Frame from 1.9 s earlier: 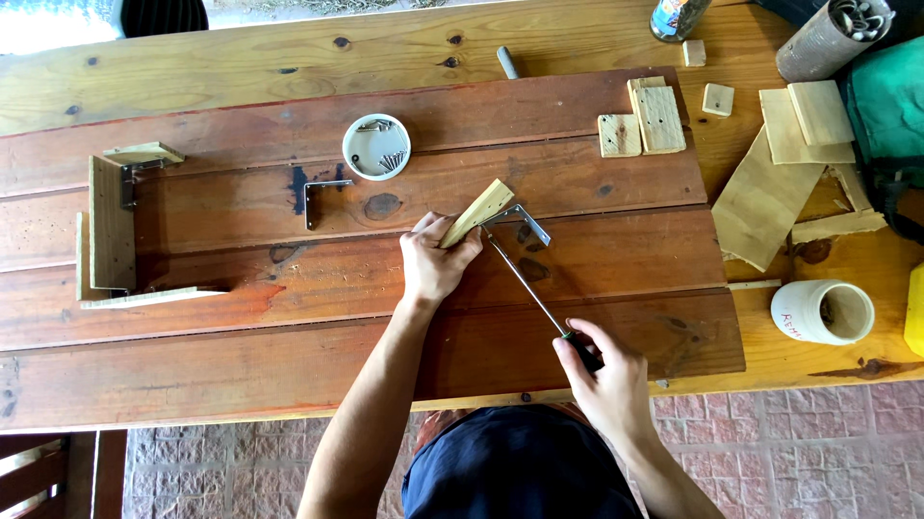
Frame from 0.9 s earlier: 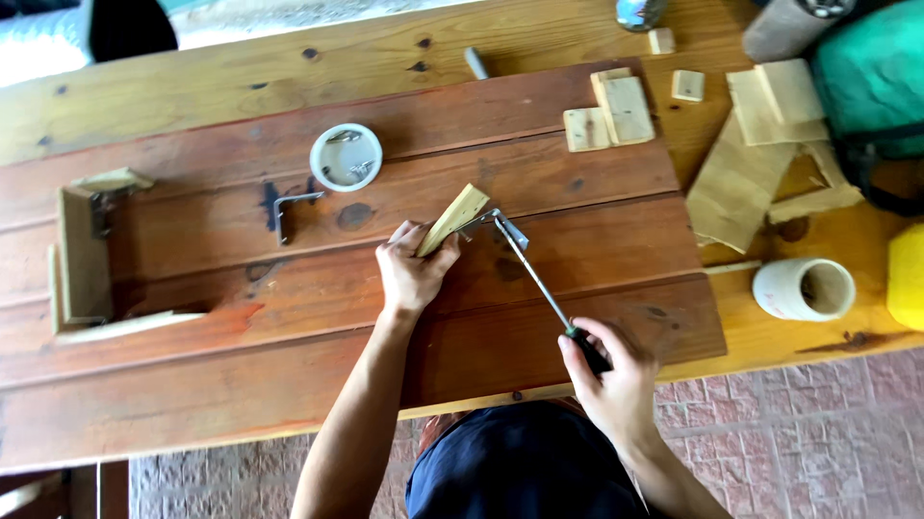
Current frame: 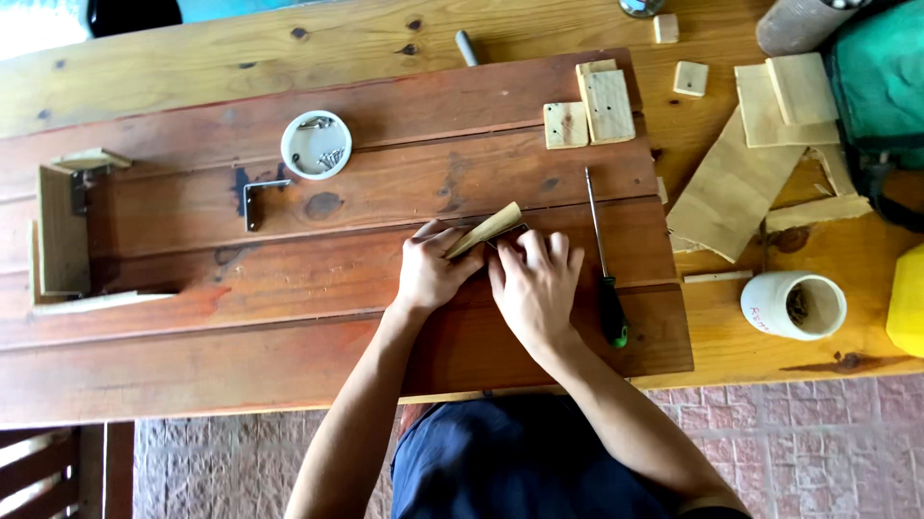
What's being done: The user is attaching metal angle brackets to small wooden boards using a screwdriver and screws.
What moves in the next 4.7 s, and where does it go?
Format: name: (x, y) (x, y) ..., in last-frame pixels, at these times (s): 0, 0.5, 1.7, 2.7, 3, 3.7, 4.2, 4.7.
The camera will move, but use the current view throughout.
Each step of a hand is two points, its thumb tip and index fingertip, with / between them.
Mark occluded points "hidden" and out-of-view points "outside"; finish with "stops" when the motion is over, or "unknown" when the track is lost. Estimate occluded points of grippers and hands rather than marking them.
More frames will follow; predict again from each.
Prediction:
small wooden board with drilled holes: (484, 231) (484, 234) (447, 252) (447, 252) (447, 252) (452, 248) (461, 189) (510, 179)
metal angle bracket: (523, 228) (523, 227) hidden (522, 255) stops
small metal screw: (491, 247) (495, 257) (350, 192) hidden hidden hidden hidden hidden
left hand: (483, 247)/(474, 234) (481, 253)/(473, 228) (338, 264)/(328, 252) (296, 264)/(289, 249) (296, 270)/(291, 255) (422, 285)/(401, 228) (425, 195)/(424, 150) (517, 139)/(521, 124)
right hand: (495, 256)/(500, 248) (502, 267)/(509, 265) (360, 188)/(350, 186) (323, 156)/(319, 160) (320, 156)/(325, 159) (476, 240)/(451, 198) (508, 218)/(488, 188) (519, 205)/(527, 184)

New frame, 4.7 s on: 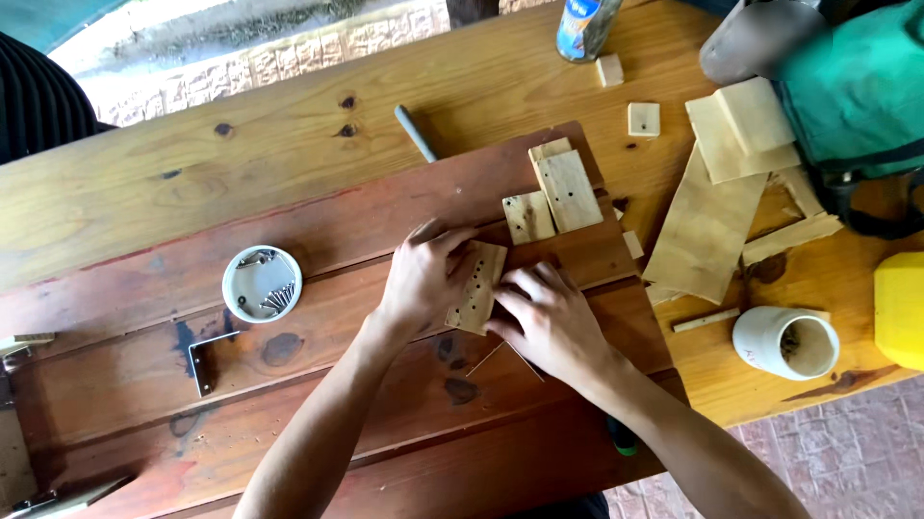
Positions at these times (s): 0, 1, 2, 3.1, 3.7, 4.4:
small wooden board with drilled holes: (475, 287) (528, 201) stops
metal angle bracket: (505, 342) (505, 342) (495, 342) (205, 351) (192, 336) (185, 345)
left hand: (474, 251)/(476, 233) (491, 182)/(507, 159) (464, 396)/(465, 381) (232, 452)/(187, 410) (209, 404)/(196, 378) (202, 444)/(162, 407)
right hand: (490, 322)/(494, 298) (556, 242)/(555, 245) (528, 381)/(519, 361) (234, 345)/(222, 345) (221, 334)/(219, 329) (226, 407)/(223, 400)

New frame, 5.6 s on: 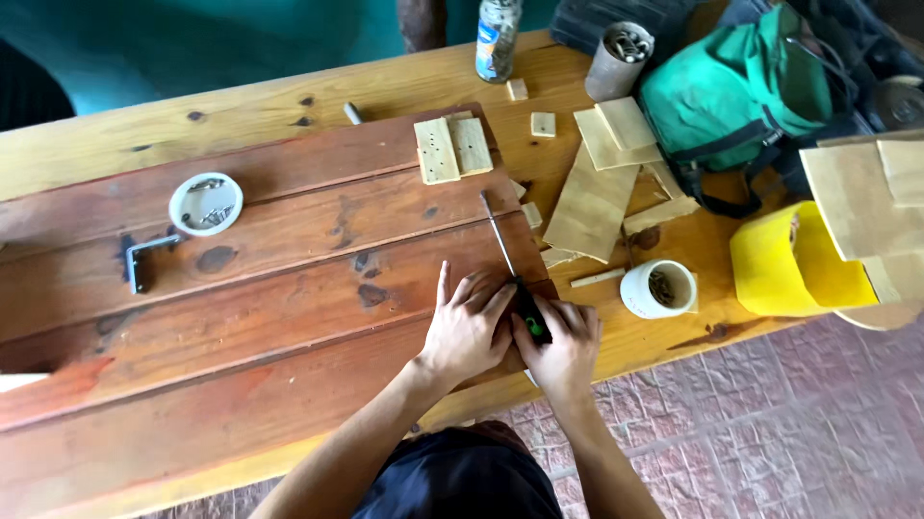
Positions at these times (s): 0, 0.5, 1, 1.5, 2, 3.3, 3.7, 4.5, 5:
L-shaped pair of boards joined by a bracket: (17, 381) (17, 381) (17, 381) (17, 381) outside (90, 416) (272, 327) (323, 253) (323, 249)
left hand: (504, 325)/(512, 286) (423, 354)/(423, 328) (246, 388)/(239, 372) outside outside (36, 432)/(2, 401) (250, 355)/(234, 302) (321, 256)/(314, 229) (406, 427)/(403, 371)
right hand: (515, 316)/(529, 299) (500, 309)/(519, 290) (315, 330)/(316, 322) (65, 382)/(71, 367) outside (136, 428)/(119, 421) (335, 375)/(327, 365) (319, 326)/(323, 308) (405, 345)/(415, 303)

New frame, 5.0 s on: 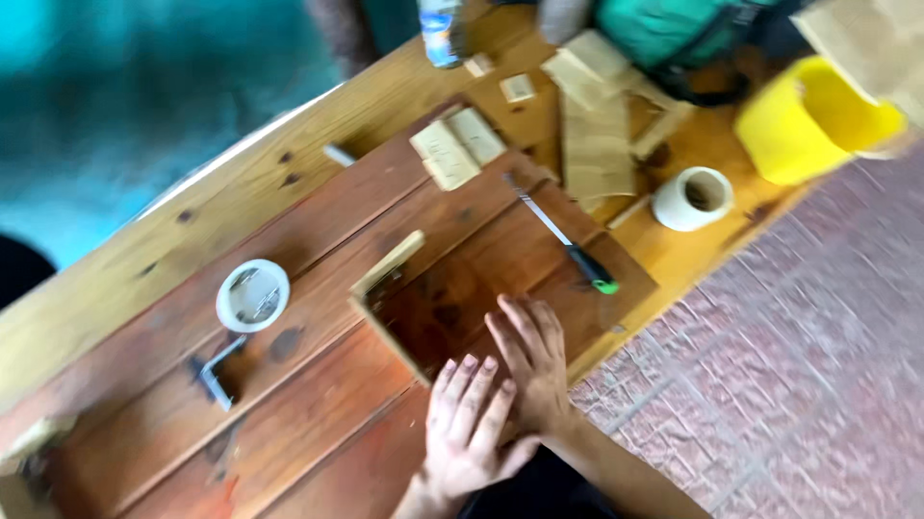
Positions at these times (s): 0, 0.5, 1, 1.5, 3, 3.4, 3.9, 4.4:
screwdriver with black and green handle: (562, 238) (562, 238) (544, 238) (478, 324) (464, 343) (460, 335) (470, 326) (474, 328)
left hand: (533, 434)/(506, 385) (566, 312)/(542, 277) (561, 290)/(542, 267) (355, 289)/(332, 266) (366, 291)/(341, 302) (363, 291)/(362, 279) (365, 292)/(350, 304) (368, 291)/(366, 275)
right hand: (497, 360)/(487, 318) (581, 273)/(589, 252) (580, 270)/(568, 242) (500, 348)/(488, 335) (474, 357)/(447, 347) (466, 366)/(455, 338) (489, 351)/(477, 325) (490, 348)/(488, 330)

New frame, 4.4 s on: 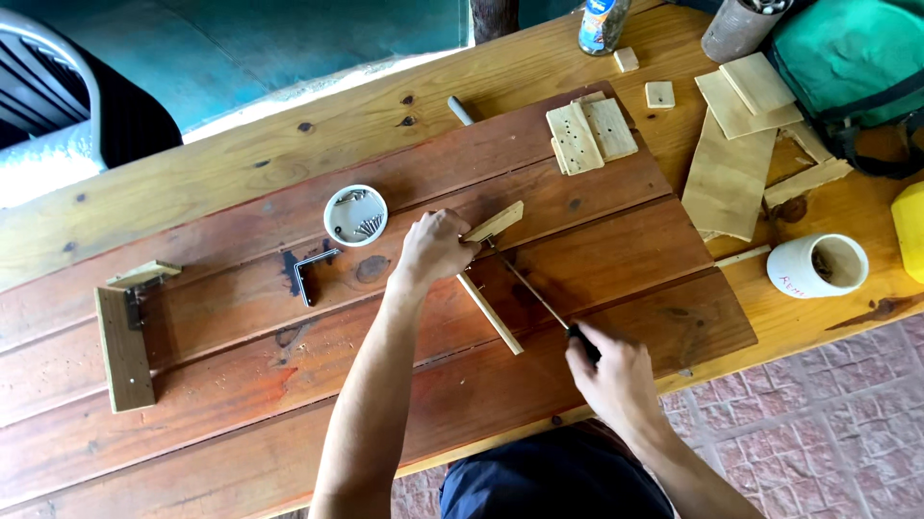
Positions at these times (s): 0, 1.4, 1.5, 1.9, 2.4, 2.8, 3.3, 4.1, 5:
screwdriver with black and green handle: (557, 317) (542, 317) (544, 316) (555, 315) (580, 305) (582, 307) (661, 299) (669, 281) (669, 281)
small metal screw: (492, 244) (488, 244) (489, 244) (494, 244) (503, 245) (505, 248) (512, 248) hidden (528, 273)
left hand: (473, 246)/(473, 231) (474, 249)/(462, 248) (470, 247)/(459, 253) (476, 249)/(465, 252) (491, 249)/(467, 252) (494, 251)/(481, 261) (501, 248)/(488, 252) (486, 258)/(484, 248) (508, 252)/(491, 241)
right hand: (577, 340)/(577, 323) (568, 341)/(560, 322) (571, 349)/(554, 324) (571, 337)/(569, 320) (590, 329)/(587, 327) (589, 332)/(587, 324) (649, 326)/(652, 308) (511, 268)/(517, 251) (537, 274)/(533, 267)

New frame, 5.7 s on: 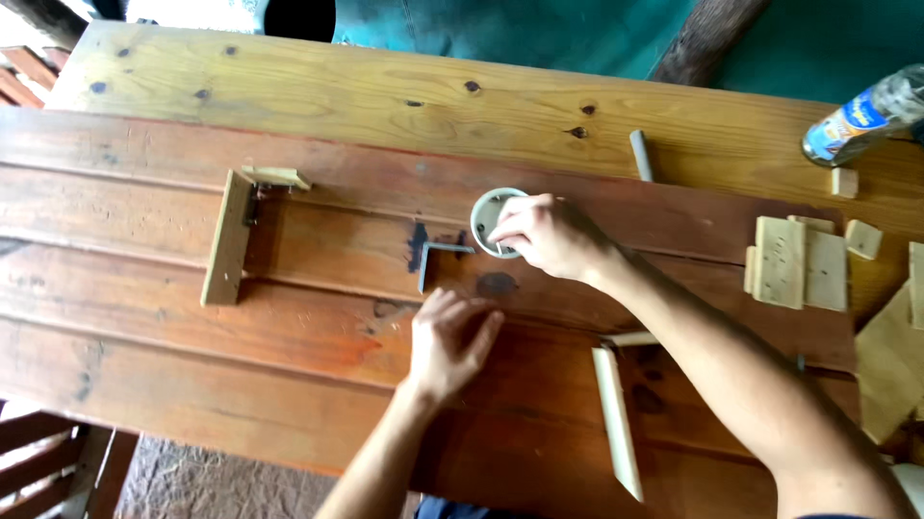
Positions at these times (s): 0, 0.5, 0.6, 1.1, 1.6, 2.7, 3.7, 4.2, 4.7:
screwdriver with black and green handle: (800, 363) (800, 363) (800, 363) (800, 363) (800, 363) (705, 472) (639, 461) stops
left hand: (502, 319)/(498, 308) (500, 321)/(503, 319) (502, 322)/(505, 322) (516, 340)/(518, 337) (652, 465)/(644, 408) (621, 357)/(613, 328) (613, 338)/(591, 352) stops
right hand: (504, 236)/(494, 239) (492, 230)/(487, 239) (495, 225)/(489, 237) (514, 229)/(512, 239) (693, 426)/(678, 410) outside/(741, 489) (675, 505)/(635, 475) (674, 500)/(634, 474) (672, 499)/(639, 465)

